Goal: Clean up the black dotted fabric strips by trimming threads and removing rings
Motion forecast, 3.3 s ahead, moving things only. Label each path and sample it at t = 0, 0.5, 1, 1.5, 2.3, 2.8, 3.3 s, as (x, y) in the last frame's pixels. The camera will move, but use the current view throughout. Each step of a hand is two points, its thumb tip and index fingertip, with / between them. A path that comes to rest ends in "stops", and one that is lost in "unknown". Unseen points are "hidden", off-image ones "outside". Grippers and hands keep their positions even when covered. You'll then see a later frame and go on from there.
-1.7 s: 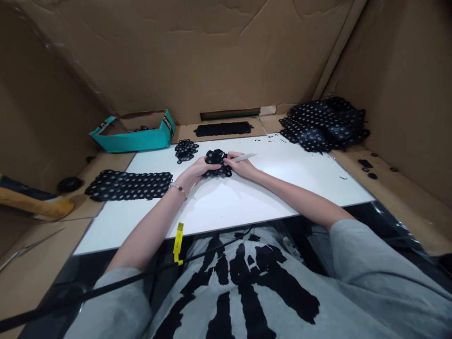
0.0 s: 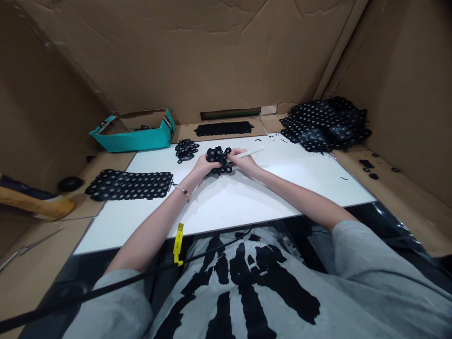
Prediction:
left hand: (223, 165)/(219, 159) (225, 168)/(221, 161) (224, 163)/(220, 157) (224, 163)/(218, 157) (223, 162)/(218, 157) (222, 161)/(217, 156) (220, 156)/(213, 153)

